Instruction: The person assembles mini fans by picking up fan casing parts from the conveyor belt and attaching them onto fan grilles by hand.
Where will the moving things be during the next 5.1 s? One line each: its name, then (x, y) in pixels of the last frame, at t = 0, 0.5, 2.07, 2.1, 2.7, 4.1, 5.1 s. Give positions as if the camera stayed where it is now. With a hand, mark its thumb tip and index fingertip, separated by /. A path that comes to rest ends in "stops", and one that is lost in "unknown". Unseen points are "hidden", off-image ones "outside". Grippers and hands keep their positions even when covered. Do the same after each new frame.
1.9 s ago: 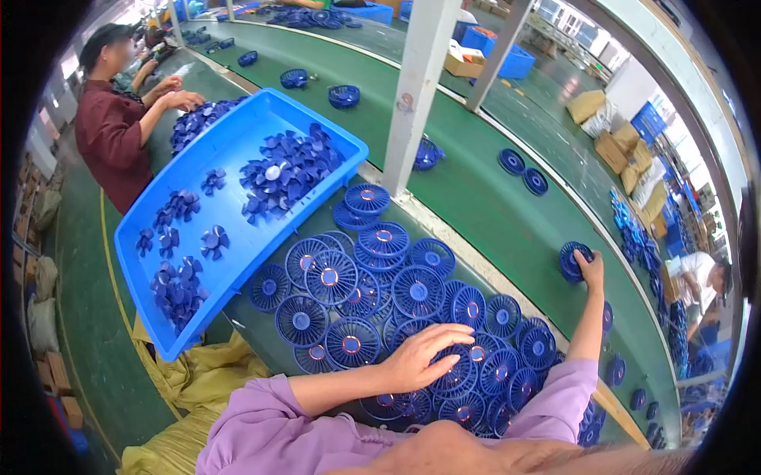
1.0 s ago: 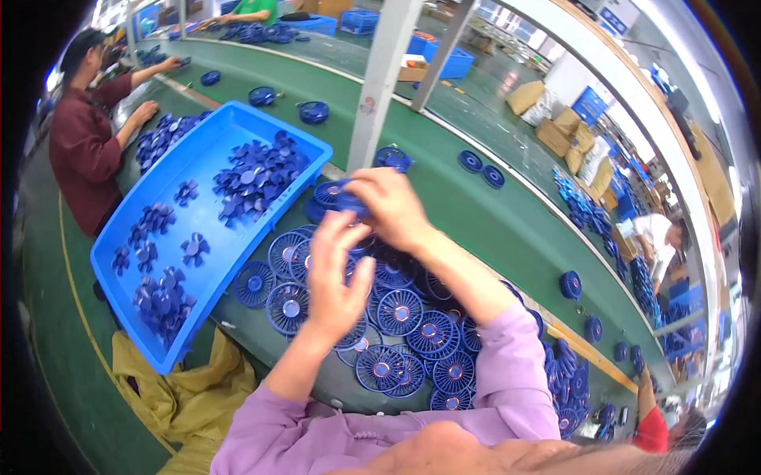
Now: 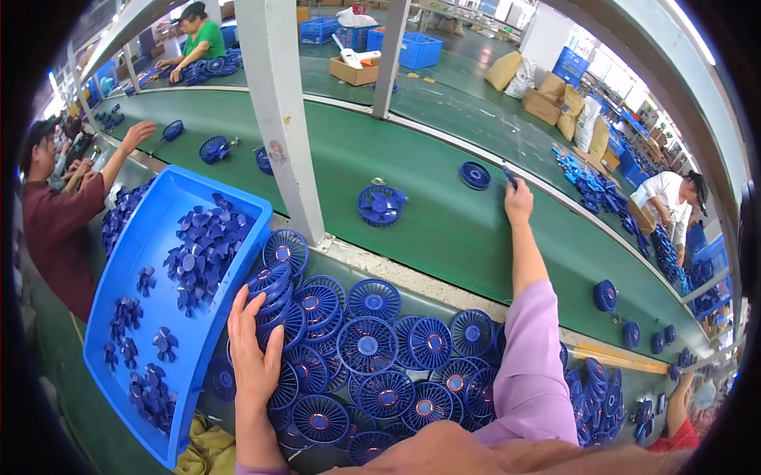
stack of blue fan grilles: (271, 289) (276, 300) (261, 301) stops
round blue fan grille: (510, 177) (485, 189) (445, 396) stops
round blue fan grille: (474, 176) (479, 197) (568, 474) outside hidden hidden outside
blue fan casing with blades: (380, 204) (380, 204) (433, 245) (435, 245) (467, 369) (437, 422) (476, 462)
left hand: (278, 329)/(260, 298) (291, 336)/(270, 306) (414, 221)/(408, 213) (414, 221)/(409, 213) (438, 304)/(475, 310) (434, 332)/(439, 323) (459, 355)/(455, 335)
right hand: (506, 182)/(511, 180) (479, 190)/(491, 185) (488, 357)/(489, 345) (489, 357)/(489, 344) (494, 346)/(512, 311) (468, 372)/(457, 294) (473, 360)/(438, 303)

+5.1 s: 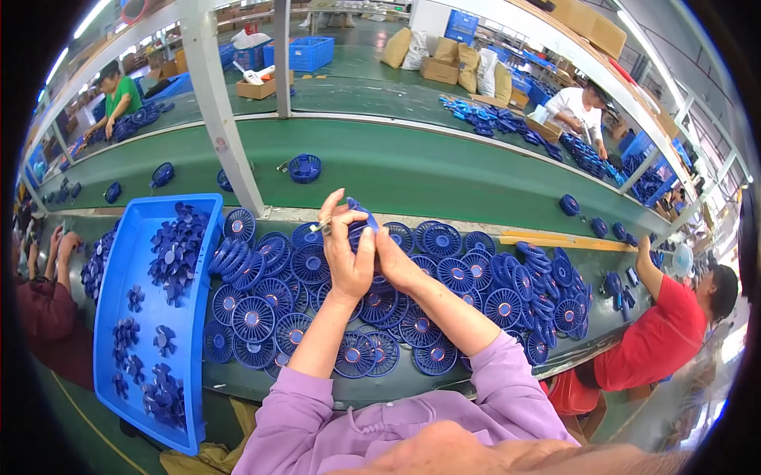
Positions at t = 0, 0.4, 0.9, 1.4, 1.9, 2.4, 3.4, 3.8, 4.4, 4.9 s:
round blue fan grille: (366, 223) (375, 218) (456, 202) (464, 211) stops
blue fan casing with blades: (357, 226) (368, 220) (454, 204) (462, 214) stops
blue fan casing with blades: (304, 169) (304, 169) (304, 169) (304, 169) (304, 169) (316, 180) (200, 321) (170, 297) (225, 252) (377, 198)
round blue fan grille: hidden hidden hidden (401, 216) (330, 158) (320, 174) (212, 306) (170, 294) (207, 255) (381, 195)
left hand: (368, 229)/(361, 217) (363, 226)/(359, 216) (391, 255)/(387, 242) (395, 254)/(390, 241) (398, 249)/(394, 242) (393, 244)/(387, 236) (336, 204)/(359, 196) (369, 221)/(337, 200) (352, 224)/(334, 203) (380, 233)/(362, 209)
right hand: (379, 229)/(351, 211) (367, 217)/(346, 209) (447, 213)/(465, 190) (432, 227)/(437, 216) (359, 153)/(366, 151) (348, 171)/(355, 151) (359, 235)/(354, 187) (379, 206)/(360, 197) (357, 224)/(349, 199) (401, 183)/(406, 176)

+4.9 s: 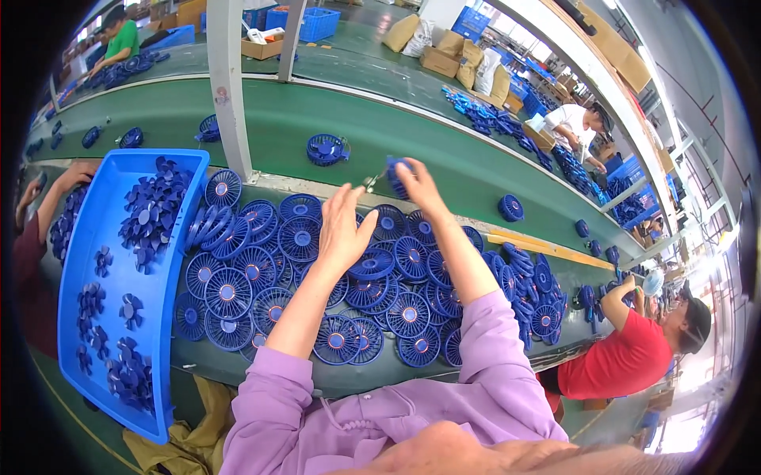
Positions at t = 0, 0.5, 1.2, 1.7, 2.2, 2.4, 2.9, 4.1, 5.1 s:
blue fan casing with blades: (400, 177) (456, 196) stops
round blue fan grille: (404, 175) (457, 194) stops
blue fan casing with blades: (326, 150) (326, 150) (339, 149) (344, 164) (352, 209) (357, 206) (333, 216) (323, 183) (437, 184)
round blue fan grille: hidden (423, 225) (346, 148) (368, 164) (383, 199) (387, 196) (362, 204) (334, 177) (440, 182)
left hand: (372, 215)/(356, 187) (376, 223)/(369, 208) (374, 217)/(372, 203) (335, 180)/(356, 183) (367, 206)/(364, 176) (377, 210)/(360, 175) (342, 178)/(363, 174) (331, 187)/(322, 169) (353, 194)/(353, 185)
right hand: (398, 165)/(402, 160) (419, 222)/(432, 209) (334, 162)/(351, 145) (362, 183)/(367, 141) (373, 225)/(387, 167) (381, 218)/(392, 169) (353, 241)/(355, 178) (344, 176)/(336, 160) (327, 165)/(325, 128)

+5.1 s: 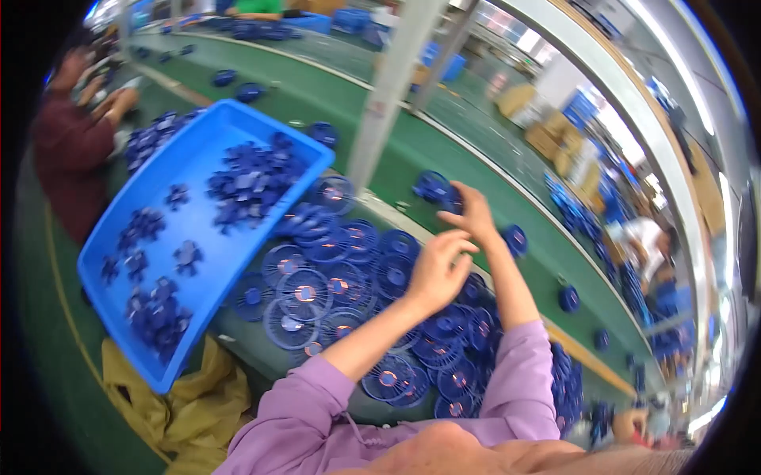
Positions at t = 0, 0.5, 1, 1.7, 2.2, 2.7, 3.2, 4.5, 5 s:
blue fan casing with blades: (430, 186) (438, 197) (471, 258) (471, 293) (467, 280) (471, 250) (555, 309) stops
round blue fan grille: (453, 199) (443, 193) (483, 249) (482, 280) (478, 271) (479, 247) (557, 308) stops
blue fan casing with blades: (321, 135) (321, 135) (321, 135) (321, 135) (321, 135) (321, 135) (321, 135) (321, 135) (414, 188)
round blue fan grille: hidden hidden hidden hidden hidden hidden hidden (432, 180) (417, 186)
left hand: (467, 258)/(469, 250) (467, 256)/(469, 249) (482, 262)/(460, 210) (474, 246)/(483, 232) (479, 259)/(475, 235) (470, 248)/(460, 226) (501, 305)/(503, 293) (510, 292)/(514, 284) (499, 284)/(501, 276)
right hand: (442, 216)/(453, 182) (439, 202)/(446, 177) (494, 231)/(473, 219) (483, 290)/(495, 235) (492, 275)/(488, 236) (476, 248)/(472, 225) (458, 248)/(462, 229) (423, 180)/(439, 177) (404, 202)/(425, 176)

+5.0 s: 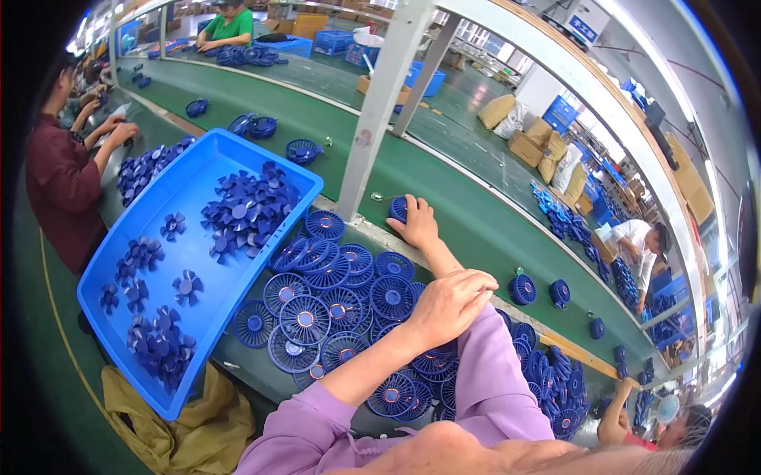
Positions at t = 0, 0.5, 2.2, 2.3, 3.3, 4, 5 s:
blue fan casing with blades: (400, 210) (468, 234) (531, 285) stops
round blue fan grille: (402, 207) (458, 229) (534, 284) stops
blue fan casing with blades: (302, 151) (302, 151) (302, 151) (302, 151) (302, 151) (385, 190) (480, 301)
round blue fan grille: hidden hidden (325, 225) (325, 225) (397, 188) (390, 186) (491, 304)
left hand: (488, 294)/(490, 287) (419, 236)/(415, 230) (482, 282)/(490, 270) (487, 282)/(496, 273) (476, 273)/(484, 267) (458, 259)/(467, 252) (456, 272)/(465, 266)
right hand: (390, 222)/(409, 196) (443, 244)/(462, 210) (390, 242)/(389, 217) (357, 239)/(348, 208) (387, 201)/(403, 172) (377, 199)/(390, 176) (466, 325)/(485, 271)

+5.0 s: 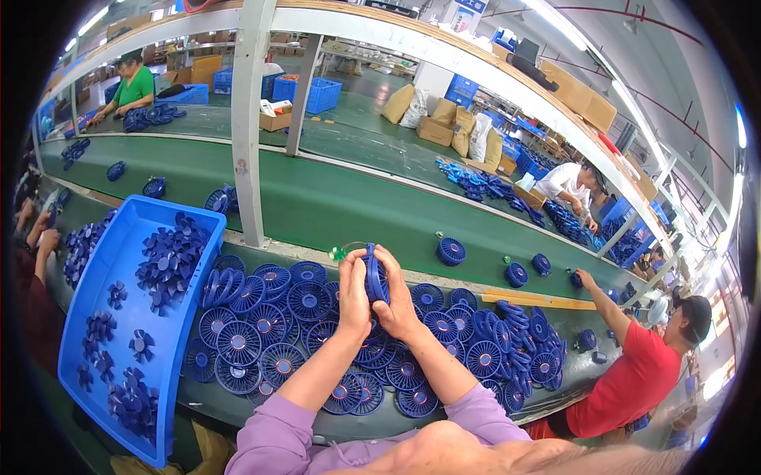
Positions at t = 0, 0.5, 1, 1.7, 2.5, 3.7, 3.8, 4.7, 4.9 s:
blue fan casing with blades: (370, 277) (378, 267) (387, 264) (402, 246) (380, 321) stops
round blue fan grille: (377, 275) (380, 271) (385, 268) (408, 242) (380, 320) stops
blue fan casing with blades: (233, 199) (233, 199) (233, 199) (233, 199) (233, 199) (356, 226) (361, 240) (362, 255) (362, 257)
round blue fan grille: hidden hidden hidden hidden (310, 280) (371, 228) (377, 239) (369, 253) (368, 254)
left hand: (355, 260)/(364, 252) (359, 267)/(358, 249) (365, 268)/(352, 245) (405, 296)/(403, 285) (408, 283)/(410, 273) (329, 234)/(314, 220) (327, 233)/(322, 222) (371, 258)/(342, 236) (371, 260)/(343, 235)
right hand: (373, 305)/(381, 250) (370, 298)/(383, 247) (390, 292)/(376, 247) (405, 241)/(420, 230) (319, 304)/(301, 278) (370, 219)/(360, 221) (378, 227)/(366, 229) (388, 251)/(360, 256) (386, 247)/(356, 254)

